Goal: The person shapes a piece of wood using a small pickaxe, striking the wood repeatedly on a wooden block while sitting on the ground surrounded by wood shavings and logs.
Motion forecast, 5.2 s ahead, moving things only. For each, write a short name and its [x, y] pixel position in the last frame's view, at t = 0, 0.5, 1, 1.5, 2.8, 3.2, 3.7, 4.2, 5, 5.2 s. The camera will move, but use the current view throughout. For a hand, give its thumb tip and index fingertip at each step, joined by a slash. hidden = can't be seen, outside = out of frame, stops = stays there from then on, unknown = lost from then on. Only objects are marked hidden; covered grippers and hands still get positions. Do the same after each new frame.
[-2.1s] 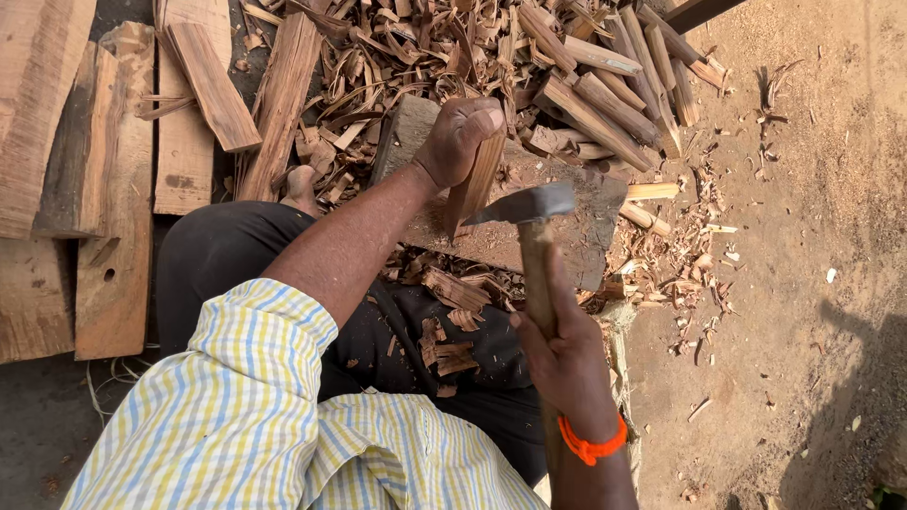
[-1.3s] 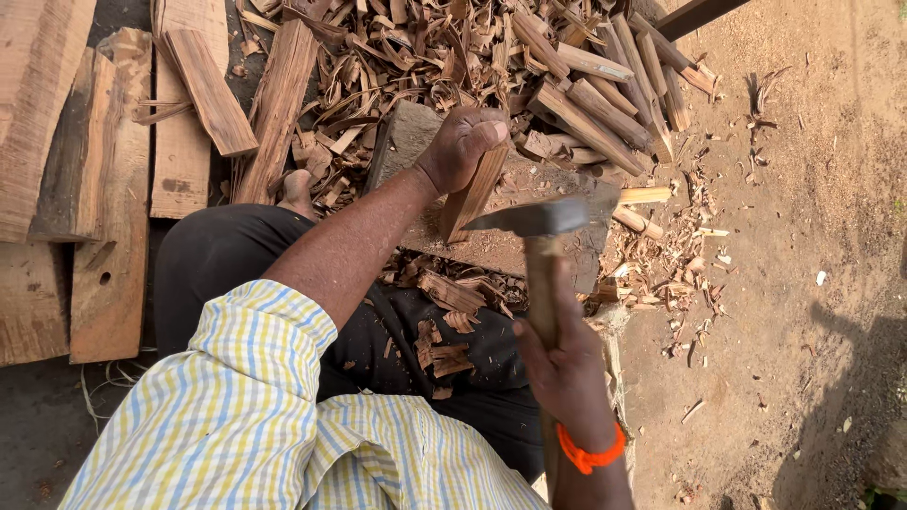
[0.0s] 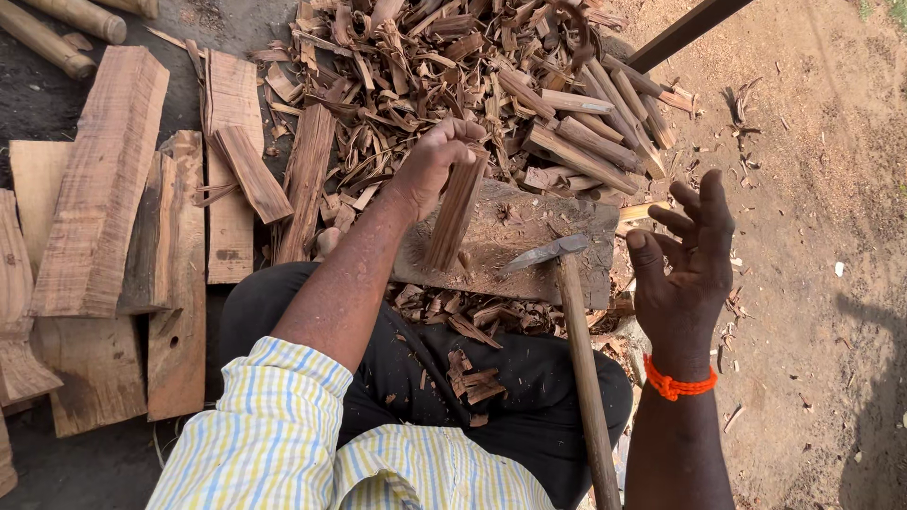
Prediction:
small pickaxe with wooden handle: [575, 319] [575, 319] [575, 319] [575, 319] [524, 316] [525, 321] stops
short reddish wood billet: [456, 207] [452, 205] [455, 200] [464, 213] [475, 216] [462, 213] [471, 204] [456, 207] [463, 192] [469, 194]
left hand: [475, 155]/[484, 133] [455, 110]/[473, 150] [461, 108]/[479, 142] [477, 143]/[492, 157] [494, 196]/[471, 169] [454, 133]/[473, 160] [487, 139]/[473, 147] [448, 121]/[472, 151] [475, 129]/[466, 130] [479, 133]/[476, 135]
right hand: [616, 239]/[681, 187] [459, 347]/[475, 309] [465, 338]/[472, 314] [469, 334]/[479, 332] [511, 340]/[523, 282] [508, 352]/[519, 288] stops

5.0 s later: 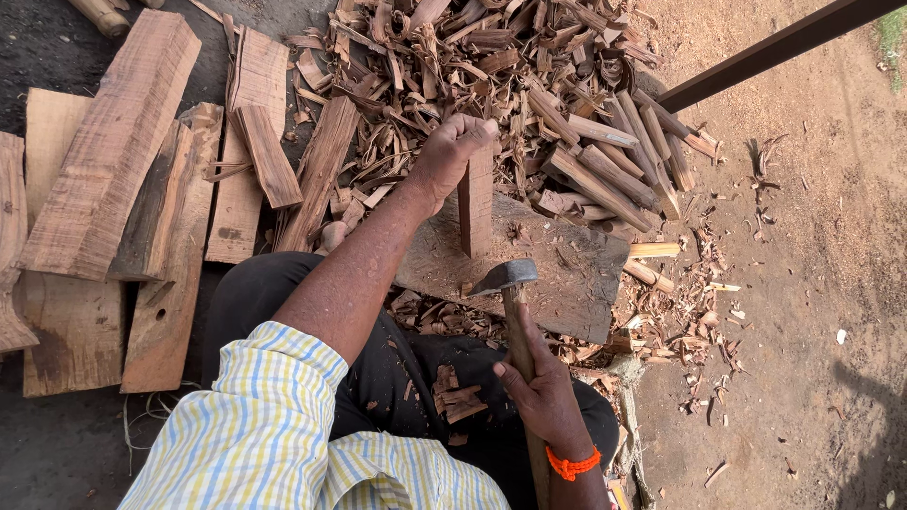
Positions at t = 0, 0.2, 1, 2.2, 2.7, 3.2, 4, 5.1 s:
small pickaxe with wooden handle: [520, 340] [520, 338] [560, 289] [576, 293] [569, 291] [556, 291] [569, 304] [642, 286]
short reddish wood billet: [476, 195] [482, 199] [479, 211] [479, 208] [475, 215] stops
left hand: [498, 133]/[487, 133] [500, 138]/[497, 139] [502, 160]/[501, 176] [500, 166]/[494, 179] [502, 170]/[498, 182] [504, 175]/[498, 188] [500, 168]/[499, 186] [498, 170]/[494, 190]
right hand: [495, 367]/[523, 305] [499, 367]/[524, 300] [542, 320]/[588, 236] [548, 328]/[604, 245] [547, 319]/[596, 235] [538, 315]/[580, 233] [550, 345]/[589, 269] [602, 325]/[701, 240]

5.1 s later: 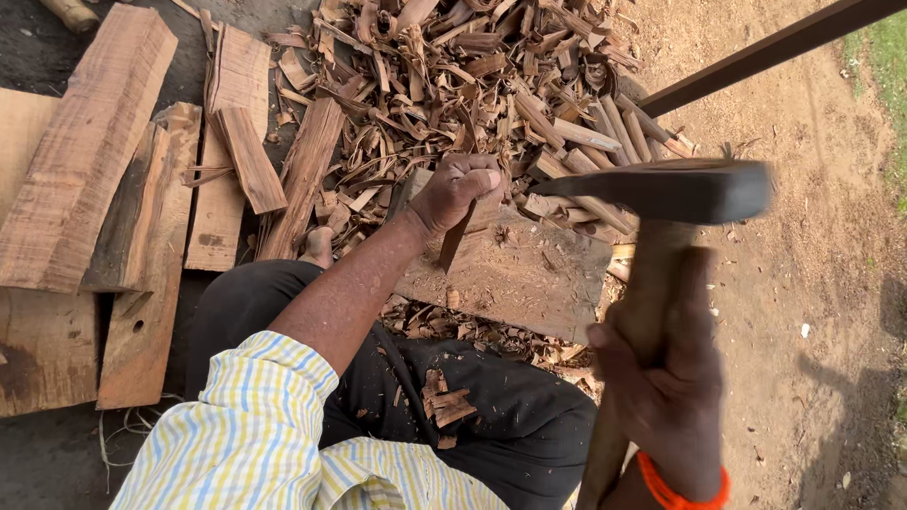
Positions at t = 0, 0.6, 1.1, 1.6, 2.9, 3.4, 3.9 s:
small pickaxe with wooden handle: [646, 305] [797, 348] [528, 299] [542, 295] [547, 307] [542, 294] [527, 309]
short reddish wood billet: [469, 224] [474, 228] [469, 217] [472, 227] [482, 232] [477, 217] [489, 216]
left hand: [495, 181]/[490, 200] [494, 183]/[493, 200] [481, 166]/[484, 187] [489, 179]/[483, 200] [502, 180]/[496, 199] [482, 157]/[494, 171] [508, 167]/[510, 186]
right hand: [607, 342]/[705, 262] [698, 370]/[755, 350] [510, 328]/[543, 253] [542, 335]/[584, 258] [532, 335]/[558, 260] [524, 319]/[553, 247] [518, 335]/[540, 267]

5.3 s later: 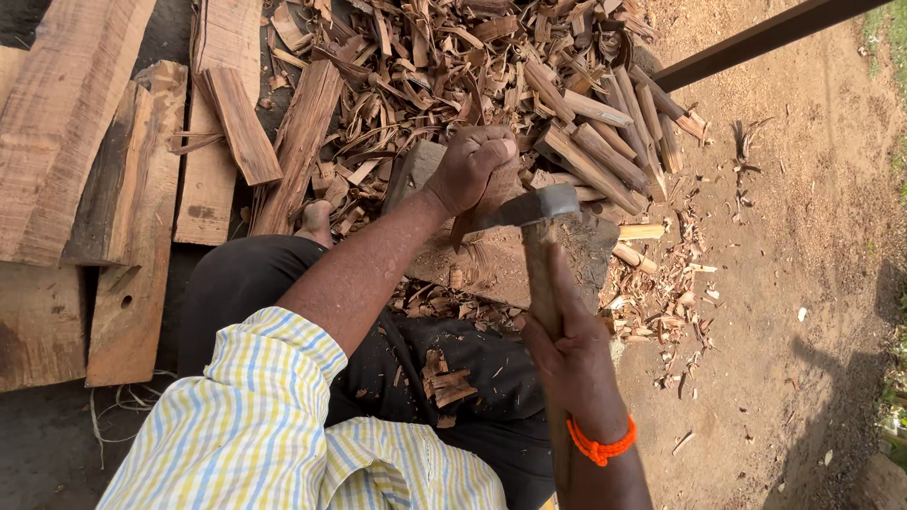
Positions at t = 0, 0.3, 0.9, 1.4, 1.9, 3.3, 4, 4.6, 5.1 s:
small pickaxe with wooden handle: [544, 283] [647, 312] [617, 293] [531, 286] [761, 311] [562, 302] [715, 317] [717, 328] [636, 309]
short reddish wood billet: [483, 198] [480, 191] [483, 192] [472, 173] [483, 193] [486, 194] [484, 190] stops
left hand: [502, 138]/[499, 159] [499, 142]/[499, 161] [503, 143]/[502, 162] [484, 115]/[488, 135] [504, 141]/[501, 163] [505, 131]/[500, 152] [504, 132]/[497, 154] [502, 135]/[500, 158] [500, 127]/[499, 150]
right hand: [531, 321]/[567, 247] [594, 336]/[687, 269] [581, 326]/[659, 250] [512, 315]/[547, 248] [658, 337]/[811, 282] [541, 334]/[584, 258] [623, 344]/[751, 284] [628, 355]/[776, 304] [584, 331]/[668, 265]

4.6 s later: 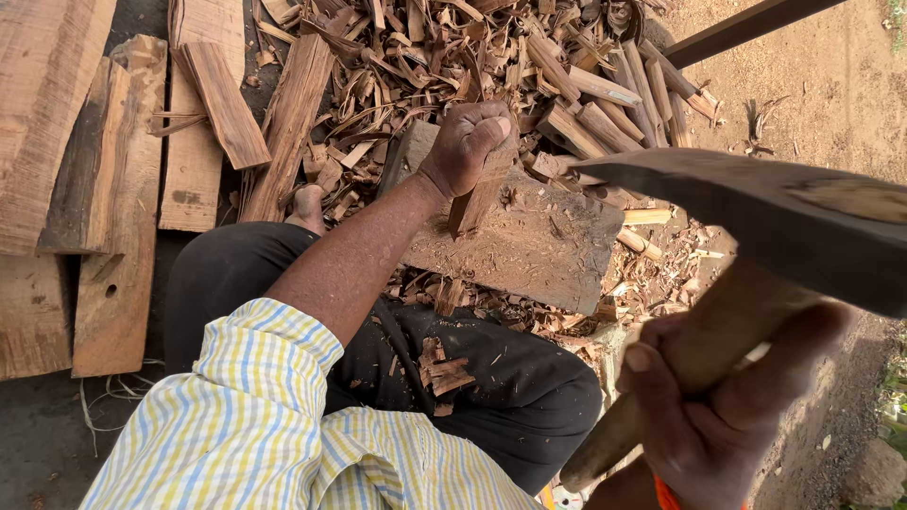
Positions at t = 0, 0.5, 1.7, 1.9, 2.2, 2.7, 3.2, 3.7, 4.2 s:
small pickaxe with wooden handle: [720, 326] [637, 304] [531, 304] [529, 304] [528, 303] [530, 303] [529, 294] [557, 274] [619, 287]
left hand: [502, 123]/[500, 147] [500, 115]/[500, 138] [515, 108]/[494, 117] [521, 114]/[488, 116] [502, 92]/[490, 116] [514, 118]/[480, 105] [491, 96]/[508, 127] [491, 137]/[503, 161] [486, 138]/[502, 161]
right hand: [628, 352]/[782, 302] [583, 326]/[671, 260] [509, 325]/[552, 263] [506, 324]/[548, 262] [505, 323]/[545, 261] [505, 320]/[546, 260] [514, 327]/[549, 256] [538, 306]/[592, 230] [570, 308]/[648, 225]

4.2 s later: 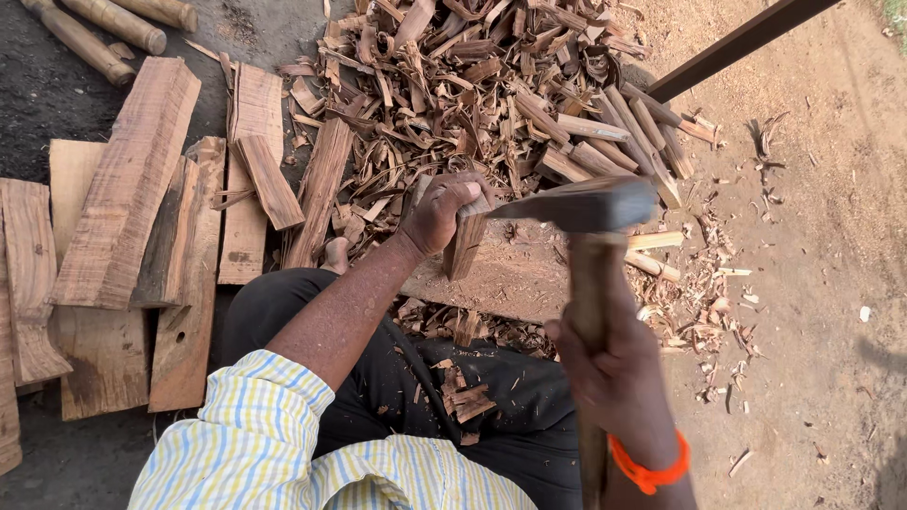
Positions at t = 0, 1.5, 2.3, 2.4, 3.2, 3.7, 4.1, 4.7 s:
small pickaxe with wooden handle: [592, 305] [519, 291] [514, 294] [512, 300] [518, 293] [610, 307] [515, 290] [584, 310]
left hand: [469, 185]/[489, 203] [465, 170]/[484, 187] [471, 182]/[484, 192] [465, 169]/[480, 180] [479, 189]/[491, 203] [480, 189]/[492, 200] [462, 159]/[480, 172] [478, 185]/[493, 199]
right hand: [553, 329]/[608, 244] [507, 316]/[520, 242] [502, 321]/[515, 243] [499, 322]/[509, 246] [521, 325]/[551, 242] [555, 336]/[607, 255] [501, 314]/[523, 244] [549, 330]/[589, 252]

